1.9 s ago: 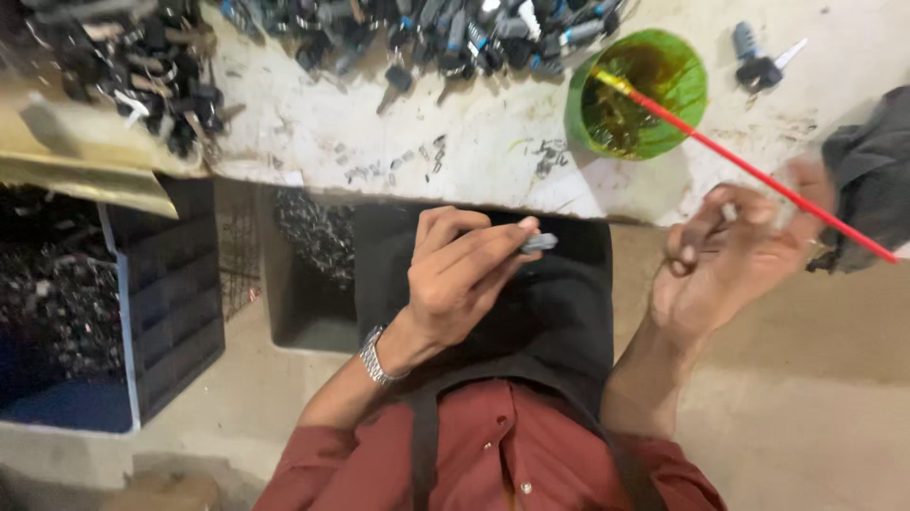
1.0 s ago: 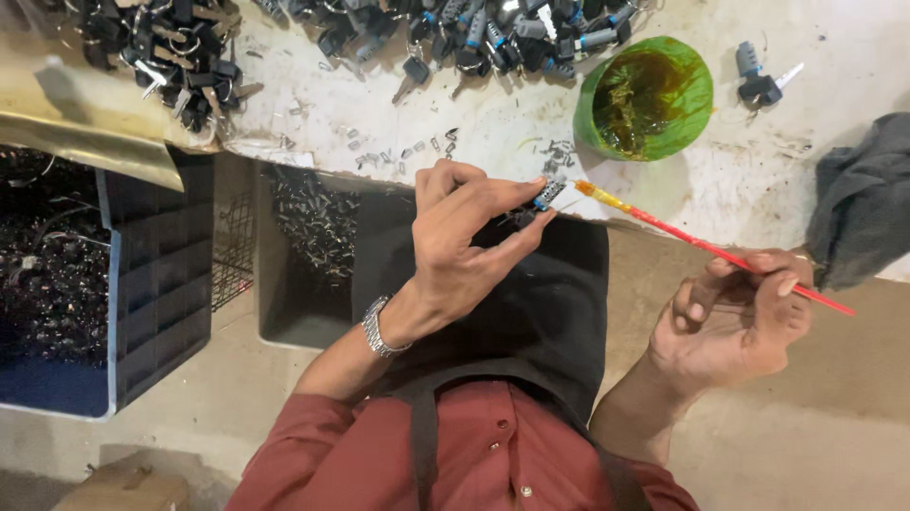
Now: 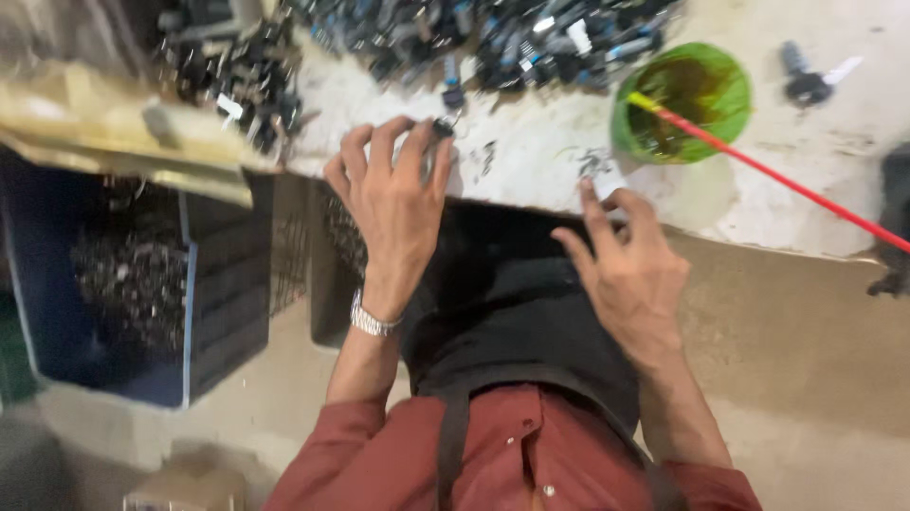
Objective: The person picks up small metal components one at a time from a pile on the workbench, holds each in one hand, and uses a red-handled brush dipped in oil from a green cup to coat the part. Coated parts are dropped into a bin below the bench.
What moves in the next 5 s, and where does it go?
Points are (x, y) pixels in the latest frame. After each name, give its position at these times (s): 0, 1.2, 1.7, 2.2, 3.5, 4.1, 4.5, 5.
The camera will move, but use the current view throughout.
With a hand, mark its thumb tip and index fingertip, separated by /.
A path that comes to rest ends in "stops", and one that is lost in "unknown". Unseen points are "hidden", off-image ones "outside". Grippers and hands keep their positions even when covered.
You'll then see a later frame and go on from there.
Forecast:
red-handled brush: (779, 176) (779, 176) (779, 176) (726, 266) (722, 235) stops
lock cylinder with key: (441, 128) (577, 233) (519, 213) (558, 215) hidden hidden hidden hidden
left hand: (445, 149)/(426, 129) (576, 249)/(573, 222) (545, 228)/(530, 186) (558, 231)/(547, 203) (702, 299)/(759, 288) outside (274, 363)/(587, 323) (396, 347)/outside
right hand: (561, 236)/(586, 190) (618, 211)/(630, 207) (698, 161)/(685, 159) (844, 289)/(770, 270) (762, 236)/(743, 227) (771, 218)/(748, 210) (765, 211)/(744, 209) (721, 222)/(704, 217)

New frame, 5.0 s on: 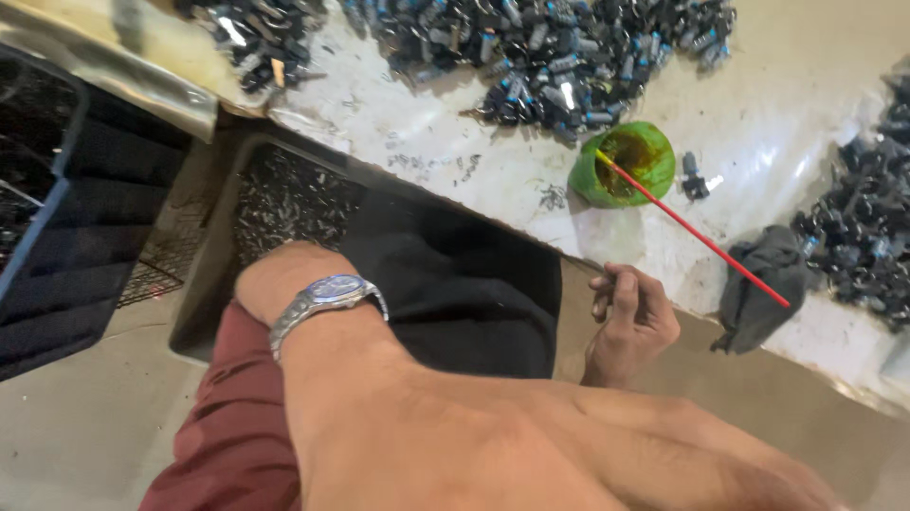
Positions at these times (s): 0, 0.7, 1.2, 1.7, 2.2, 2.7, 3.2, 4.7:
left hand: (393, 286)/(697, 454) (455, 289)/(698, 415) (438, 257)/(538, 226) (418, 183)/(414, 203) (396, 205)/(408, 253) (413, 168)/(433, 204) (479, 209)/(478, 238) (501, 272)/(529, 278)
right hand: (630, 274)/(618, 269) (624, 277)/(611, 272) (624, 280)/(611, 275) (615, 266)/(601, 263) (541, 220)/(530, 218) (493, 267)/(478, 278) (489, 256)/(473, 269) (571, 289)/(565, 288)

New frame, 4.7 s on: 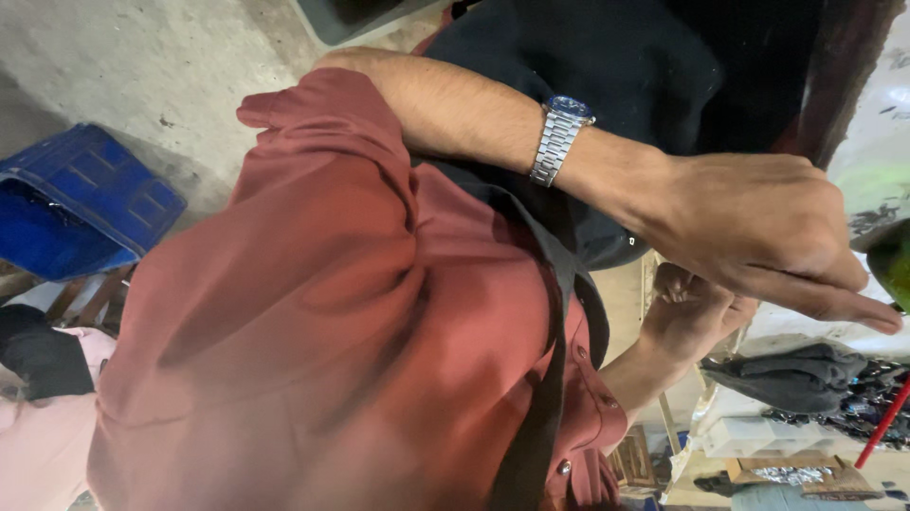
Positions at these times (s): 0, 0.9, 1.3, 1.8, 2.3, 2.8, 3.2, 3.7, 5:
left hand: (844, 320)/(792, 295) (846, 322)/(821, 308) (850, 321)/(834, 315) (805, 280)/(832, 280) (905, 174)/(864, 154) outside outside (890, 95)/outside (807, 250)/(892, 240)
right hand: (733, 274)/(720, 258) (727, 271)/(703, 251) (722, 263)/(701, 248) (694, 239)/(674, 239) (764, 127)/(726, 121) (729, 224)/(736, 207) (777, 259)/(809, 256) (757, 231)/(785, 240) (784, 224)/(814, 231)

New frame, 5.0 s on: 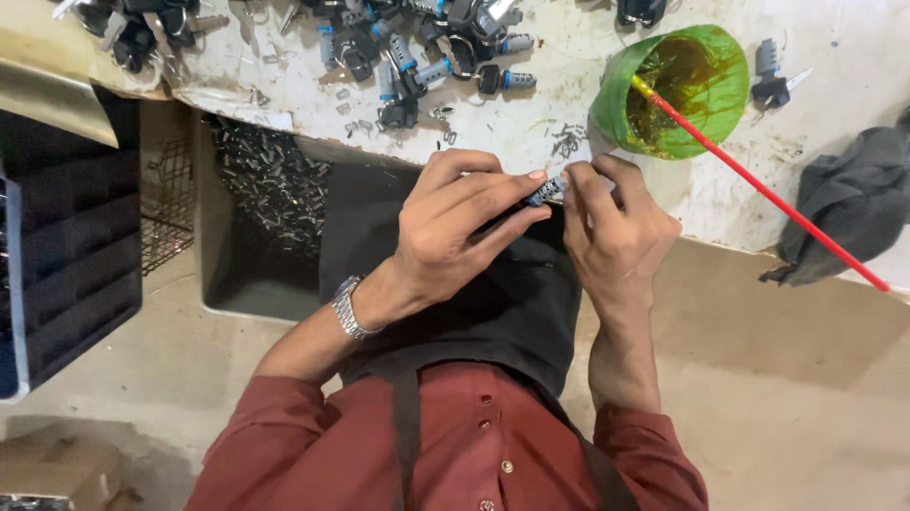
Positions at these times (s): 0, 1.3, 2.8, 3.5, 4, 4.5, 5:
red-handled brush: (761, 185) (762, 188) (761, 183) (761, 183) (761, 183) (761, 183) (764, 212)
lock cylinder with key: (503, 80) (503, 80) (503, 80) (532, 179) (549, 203) (565, 227) (540, 197)
left hand: (542, 211)/(535, 173) (534, 225)/(539, 195) (463, 158)/(493, 111) (527, 198)/(521, 164) (540, 223)/(541, 190) (539, 243)/(554, 224) (524, 217)/(528, 181)
right hand: (569, 181)/(576, 170) (775, 216)/(773, 184) (662, 192)/(657, 190) (581, 176)/(588, 166) (585, 198)/(596, 189) (572, 232)/(589, 232) (789, 225)/(737, 211)

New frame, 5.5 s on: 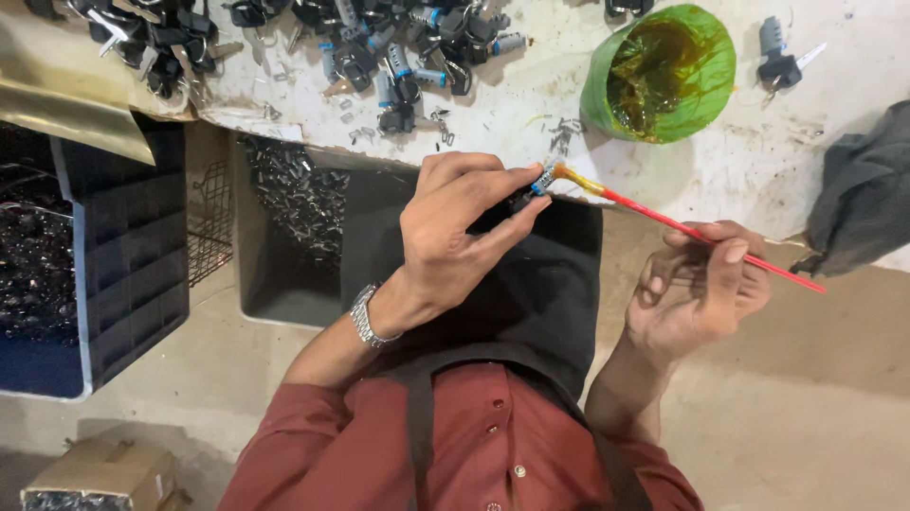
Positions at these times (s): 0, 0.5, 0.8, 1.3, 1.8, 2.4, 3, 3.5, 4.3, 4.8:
red-handled brush: (690, 231) (759, 159) (759, 159) (759, 159) (759, 159) (759, 159) (759, 159) (750, 185) (682, 240) (734, 171)
lock cylinder with key: hidden hidden (499, 48) (525, 71) (471, 195) (535, 219) (554, 238) (532, 218) (535, 207) hidden
left hand: (541, 201)/(532, 168) (453, 188)/(480, 156) (479, 85)/(496, 54) (511, 107)/(521, 68) (485, 185)/(478, 164) (525, 214)/(543, 200) (540, 234)/(554, 229) (517, 207)/(536, 205) (518, 181)/(548, 181) (296, 205)/(285, 188)
right hand: (749, 253)/(704, 246) (696, 174)/(688, 176) (542, 212)/(563, 165) (577, 171)/(585, 161) (603, 162)/(609, 163) (595, 225)/(604, 219) (577, 238)/(593, 233) (774, 189)/(739, 172) (763, 279)/(716, 248) (726, 181)/(727, 177)

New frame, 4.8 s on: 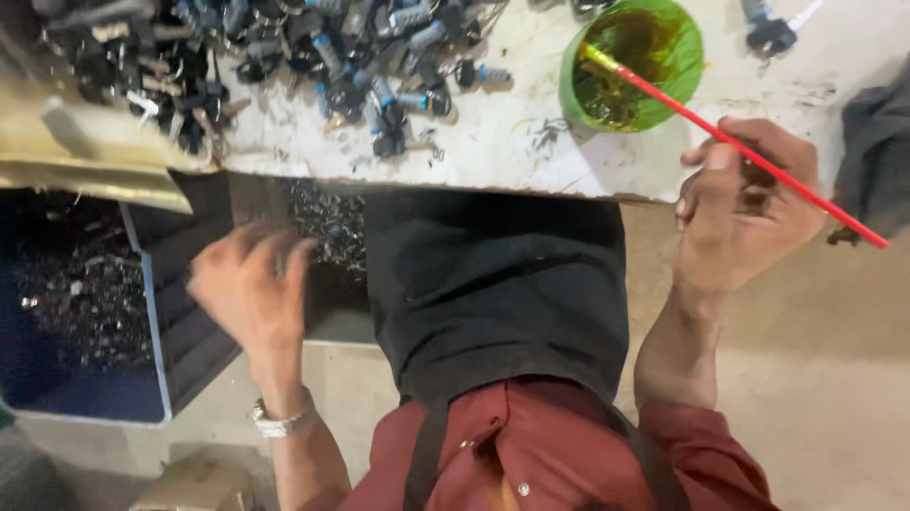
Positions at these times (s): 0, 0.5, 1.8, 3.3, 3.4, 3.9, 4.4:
red-handled brush: (734, 145) (738, 136) (738, 136) (733, 141) (740, 151) (671, 222) (703, 125)
lock cylinder with key: (481, 74) (481, 74) (481, 74) (510, 213) (522, 203) (519, 200) hidden
left hand: (314, 233)/(303, 219) (477, 94)/(477, 67) (404, 144)/(386, 109) (509, 226)/(507, 188) (509, 222)/(510, 185) (528, 212)/(511, 178) (394, 209)/(375, 181)
right hand: (727, 156)/(729, 152) (553, 198)/(580, 152) (570, 226)/(576, 220) (722, 173)/(702, 171) (793, 177)/(755, 164) (760, 243)/(724, 232) (703, 155)/(702, 147)

